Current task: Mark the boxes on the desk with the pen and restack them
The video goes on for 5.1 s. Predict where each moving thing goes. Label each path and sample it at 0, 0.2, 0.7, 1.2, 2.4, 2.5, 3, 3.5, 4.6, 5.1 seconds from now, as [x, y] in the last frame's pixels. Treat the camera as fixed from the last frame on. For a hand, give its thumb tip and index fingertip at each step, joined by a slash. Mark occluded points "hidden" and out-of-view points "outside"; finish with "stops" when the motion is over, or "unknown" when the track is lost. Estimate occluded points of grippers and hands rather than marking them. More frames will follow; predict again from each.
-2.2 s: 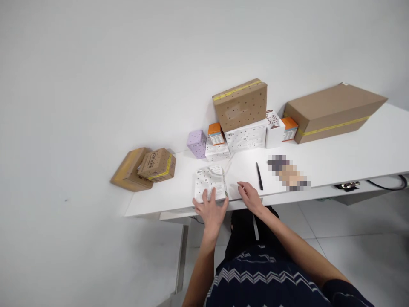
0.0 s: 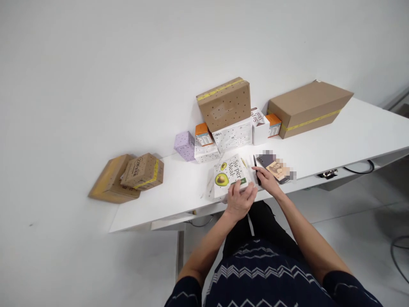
white Super Meal avocado box: [230, 177] [234, 177] [234, 174] [237, 175] [233, 174] [233, 171] stops
black pen: [257, 170] [259, 171] [257, 174] [262, 169] [260, 167] [260, 167] [260, 170] [262, 171] [249, 150] [246, 152]
left hand: [252, 196]/[260, 190] [253, 194]/[266, 189] [228, 196]/[226, 187] [236, 203]/[237, 195] [216, 175]/[210, 170] [214, 171]/[211, 167] [227, 180]/[214, 166] [229, 183]/[216, 170] [234, 178]/[235, 171] [234, 178]/[235, 171]
right hand: [258, 172]/[252, 168] [261, 171]/[255, 168] [258, 175]/[255, 171] [259, 171]/[262, 169] [255, 165]/[256, 165] [257, 166]/[257, 166] [257, 170]/[255, 167] [257, 170]/[257, 167] [236, 154]/[237, 159] [235, 158]/[237, 163]

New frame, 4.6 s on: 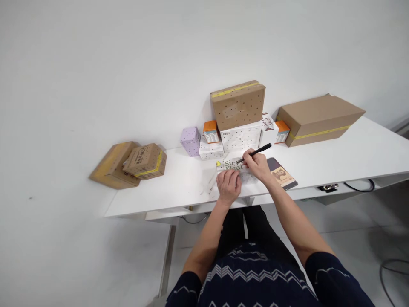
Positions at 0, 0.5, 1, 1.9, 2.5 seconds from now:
black pen: [257, 152] [254, 154] [253, 155] [262, 182] [262, 181]
right hand: [244, 155]/[244, 160] [243, 158]/[244, 164] [243, 158]/[244, 164] [262, 176]/[255, 171] [270, 175]/[279, 166]

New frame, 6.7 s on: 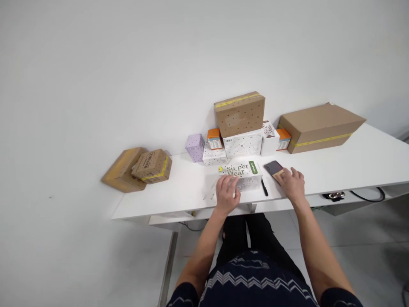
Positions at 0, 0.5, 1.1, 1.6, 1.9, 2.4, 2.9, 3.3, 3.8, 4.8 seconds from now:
white Super Meal avocado box: [240, 175] [239, 176] [239, 176] [255, 153] [263, 140] [278, 118] stops
small dotted cardboard box with yellow tape: [152, 166] [152, 166] [152, 166] [152, 166] [152, 166] [150, 167] [159, 167] [209, 186] [226, 182] [233, 179]
left hand: [236, 188]/[237, 176] [228, 189]/[221, 174] [206, 186]/[207, 180] [213, 191]/[213, 187] [212, 189]/[211, 186] [160, 170]/[139, 168] [164, 171]/[149, 168] [185, 182]/[193, 182] [203, 181]/[204, 174] [218, 185]/[218, 178]

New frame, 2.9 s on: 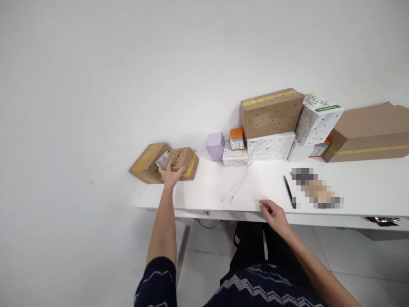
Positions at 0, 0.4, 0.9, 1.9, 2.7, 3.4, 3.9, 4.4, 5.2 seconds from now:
black pen: [289, 192] [289, 192] [289, 192] [289, 192] [289, 192] [289, 192] [289, 188] [289, 185] [314, 189]
small dotted cardboard box with yellow tape: [180, 163] [229, 188] [249, 187] [258, 185] [258, 188] [256, 182] stops
left hand: [184, 167]/[171, 162] [205, 181]/[212, 182] [224, 183]/[225, 175] [242, 190]/[241, 181] [244, 195]/[233, 180] [242, 184]/[235, 175] [240, 182]/[231, 175] [253, 195]/[256, 190] [270, 194]/[262, 178]
right hand: [261, 205]/[259, 203] [264, 201]/[261, 189] [267, 206]/[268, 194] [279, 188]/[278, 179] [280, 196]/[280, 183] [273, 186]/[275, 173] [285, 182]/[280, 173] [289, 194]/[286, 184] [307, 193]/[306, 182]

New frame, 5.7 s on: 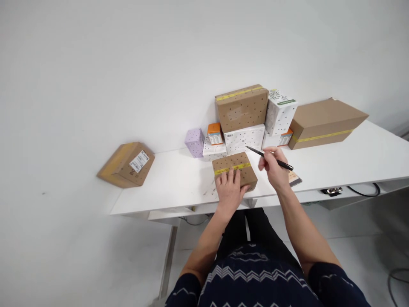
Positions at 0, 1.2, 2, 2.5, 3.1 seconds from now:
black pen: [270, 158] [243, 150] [242, 151] [266, 154] [256, 176]
right hand: [266, 152]/[264, 152] [233, 154]/[233, 157] [232, 155]/[233, 157] [258, 148]/[255, 147] [258, 177]/[252, 168]

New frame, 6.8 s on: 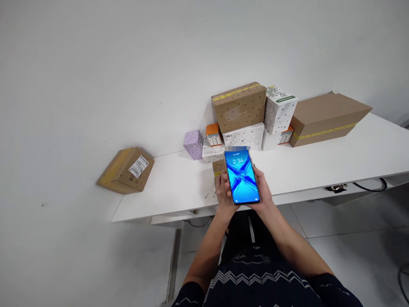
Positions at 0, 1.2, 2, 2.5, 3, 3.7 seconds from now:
smartphone with picture case: [242, 177] [281, 169] [283, 173] stops
small dotted cardboard box with yellow tape: hidden [235, 173] [217, 183] [174, 185] [175, 153] [177, 153]
right hand: [252, 167]/[233, 168] [270, 170]/[270, 165] [236, 193]/[235, 174] [226, 195]/[221, 188] [230, 193]/[227, 196] [228, 195]/[229, 200]

